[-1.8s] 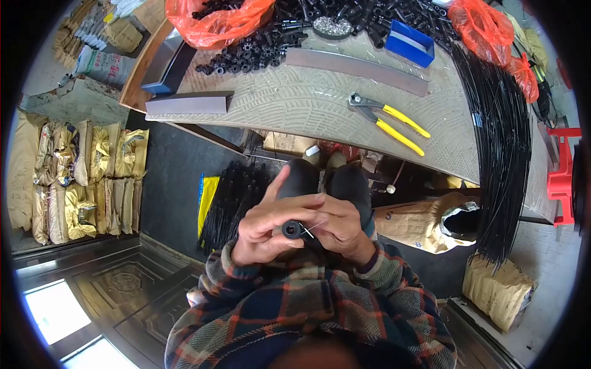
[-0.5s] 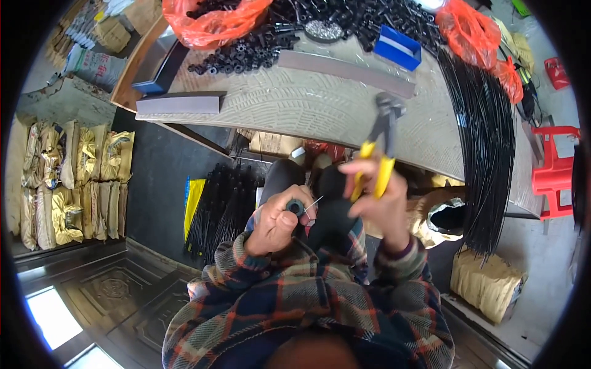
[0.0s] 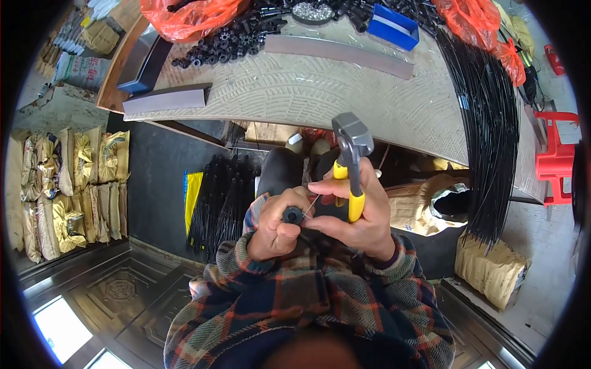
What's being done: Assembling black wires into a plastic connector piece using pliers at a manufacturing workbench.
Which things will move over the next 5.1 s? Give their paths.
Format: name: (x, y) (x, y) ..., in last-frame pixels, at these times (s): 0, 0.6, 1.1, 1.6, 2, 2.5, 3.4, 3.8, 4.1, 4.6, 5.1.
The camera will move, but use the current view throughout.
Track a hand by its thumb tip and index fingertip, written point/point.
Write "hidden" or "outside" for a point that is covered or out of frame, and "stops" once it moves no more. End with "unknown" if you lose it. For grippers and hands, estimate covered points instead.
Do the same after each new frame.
yellow-handled pliers: (351, 161) (340, 144) (371, 183) (347, 233) (352, 235) (361, 228) (362, 231) (346, 206) (363, 139) outside outside
black wire bundle with plastic connector: (293, 216) (298, 216) (291, 201) (293, 233) (292, 237) (310, 232) (311, 230) (307, 203) (297, 182) (304, 190) (265, 165)
left hand: (292, 237)/(308, 212) (295, 238)/(310, 218) (283, 210)/(317, 185) (299, 264)/(325, 195) (309, 270)/(323, 226) (330, 261)/(347, 213) (322, 261)/(343, 218) (305, 222)/(324, 183) (295, 188)/(313, 160) (299, 196)/(323, 174) (260, 166)/(285, 155)
right hand: (309, 223)/(314, 186) (319, 208)/(323, 199) (387, 168)/(372, 151) (370, 245)/(376, 221) (368, 260)/(365, 239) (392, 225)/(388, 206) (380, 244)/(372, 227) (355, 215)/(352, 201) (353, 173)/(345, 171) (330, 18)/(335, 14) (317, 31)/(322, 31)

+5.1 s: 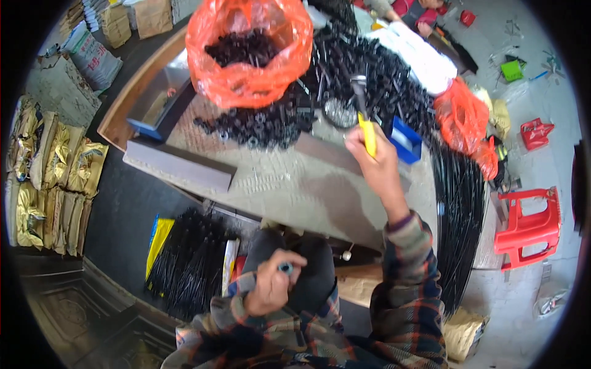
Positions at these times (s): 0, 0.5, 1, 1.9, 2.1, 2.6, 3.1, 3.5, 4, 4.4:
yellow-handled pliers: (364, 115) (363, 293) (379, 316) (337, 303) (340, 302) (345, 304) (336, 296) (353, 317) (351, 304) (377, 205)
black wire bundle with plastic connector: (285, 268) (308, 305) (318, 321) (291, 303) (291, 306) (287, 305) (290, 300) (296, 310) (287, 303) (118, 350)
left hand: (285, 273)/(301, 259) (308, 321)/(317, 291) (322, 336)/(326, 305) (279, 317)/(298, 293) (288, 321)/(303, 290) (287, 324)/(300, 283) (292, 314)/(306, 280) (297, 326)/(312, 301) (283, 325)/(301, 280) unknown
right hand: (349, 143)/(352, 143) (315, 305)/(321, 297) (325, 323)/(331, 318) (359, 296)/(356, 290) (360, 295)/(353, 288) (368, 293)/(360, 273) (361, 297)/(351, 286) (372, 328)/(363, 314) (355, 307)/(355, 290) (387, 221)/(395, 204)

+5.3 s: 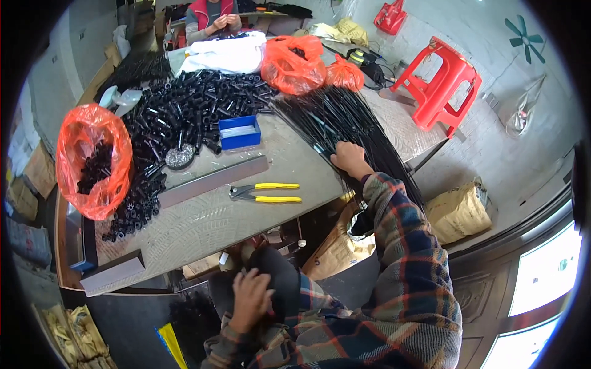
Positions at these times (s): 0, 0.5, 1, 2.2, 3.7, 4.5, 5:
bunch of loose black wires: hidden (343, 150) (322, 154) (318, 153) (297, 89) (270, 106) (304, 97)
left hand: (269, 292)/(267, 277) (333, 185)/(328, 171) (324, 136)/(327, 145) (316, 132)/(325, 139) (297, 51)/(303, 52) (252, 83)/(271, 84) (262, 76)/(284, 71)
right hand: (336, 155)/(343, 153) (334, 137)/(337, 145) (362, 133)/(372, 137) (344, 137)/(344, 132) (295, 130)/(286, 129) (277, 141)/(275, 149) (314, 109)/(311, 118)

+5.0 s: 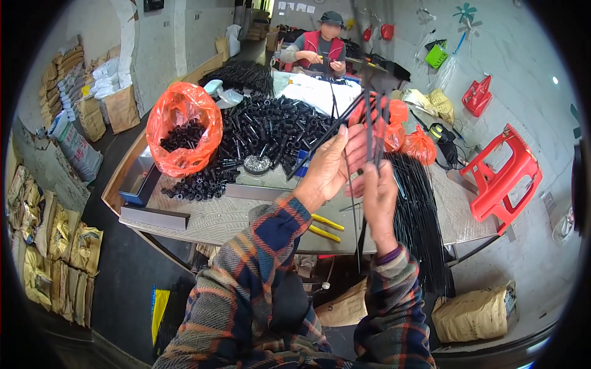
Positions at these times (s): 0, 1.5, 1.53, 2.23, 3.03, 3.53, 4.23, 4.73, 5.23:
bunch of loose black wires: (368, 152) (341, 189) (341, 189) (341, 182) (337, 180) (318, 202) (261, 217) (260, 234) (268, 235)
left hand: (340, 125)/(359, 127) (348, 157)/(356, 151) (348, 157)/(357, 153) (348, 164)/(358, 165) (345, 162)/(357, 157) (324, 176)/(322, 157) (267, 176)/(282, 167) (262, 267)/(270, 226) (263, 244)/(278, 222)
right hand: (372, 164)/(368, 171) (326, 216)/(325, 215) (325, 220)/(323, 218) (344, 200)/(334, 201) (339, 201)/(329, 200) (321, 225)/(304, 227) (262, 268)/(255, 265) (253, 279)/(245, 276) (300, 226)/(297, 226)

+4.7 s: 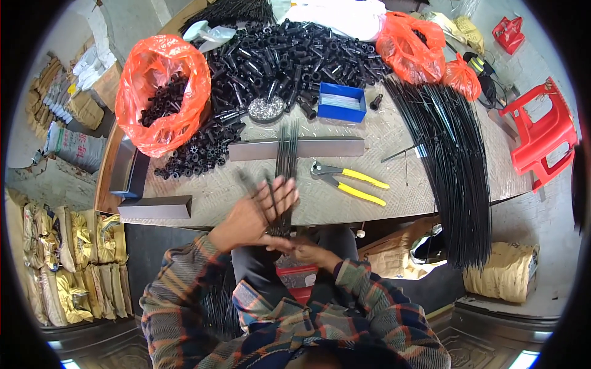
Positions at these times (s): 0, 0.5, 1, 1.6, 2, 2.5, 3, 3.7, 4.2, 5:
bunch of loose black wires: (283, 198) (292, 205) (291, 206) (288, 211) (285, 208) (285, 208) stops
left hand: (289, 246)/(293, 193) (287, 218)/(303, 188) (286, 220)/(300, 189) (288, 225)/(298, 186) (284, 226)/(295, 186) (283, 223)/(296, 188) (287, 222)/(296, 185) (285, 223)/(300, 185) (282, 225)/(299, 187) (280, 218)/(298, 185)
right hand: (281, 249)/(272, 246) (334, 200)/(329, 198) (342, 102)/(342, 103) (313, 126)/(308, 124) (313, 127)/(310, 128) (310, 125)/(305, 124) (313, 122)/(308, 122) (310, 122)/(307, 121) (323, 123)/(321, 116) (325, 119)/(318, 119)

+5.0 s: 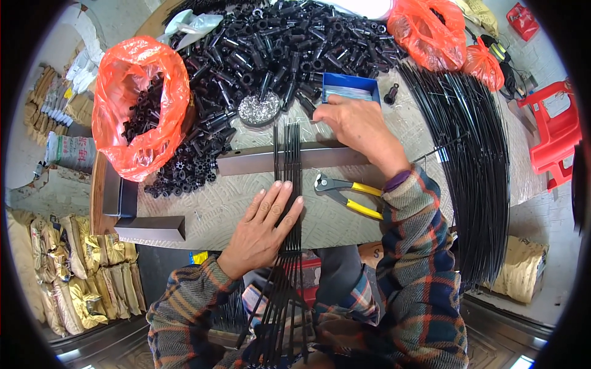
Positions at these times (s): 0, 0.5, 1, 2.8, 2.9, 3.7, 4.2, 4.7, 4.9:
bunch of loose black wires: (288, 231) (287, 231) (288, 228) (290, 241) stops
thin silver wire: (305, 121) (301, 122) (298, 122) (287, 136) (293, 136) (291, 137) stops
left hand: (282, 235)/(300, 200) (281, 232)/(294, 197) (283, 235)/(290, 197) (302, 264)/(299, 219) (304, 267)/(299, 220) stops
right hand: (331, 118)/(323, 118) (324, 118)/(320, 119) (319, 121)/(316, 121) (317, 136)/(307, 133) (321, 135)/(309, 134) (318, 137)/(310, 136) (317, 135)/(307, 135) stops

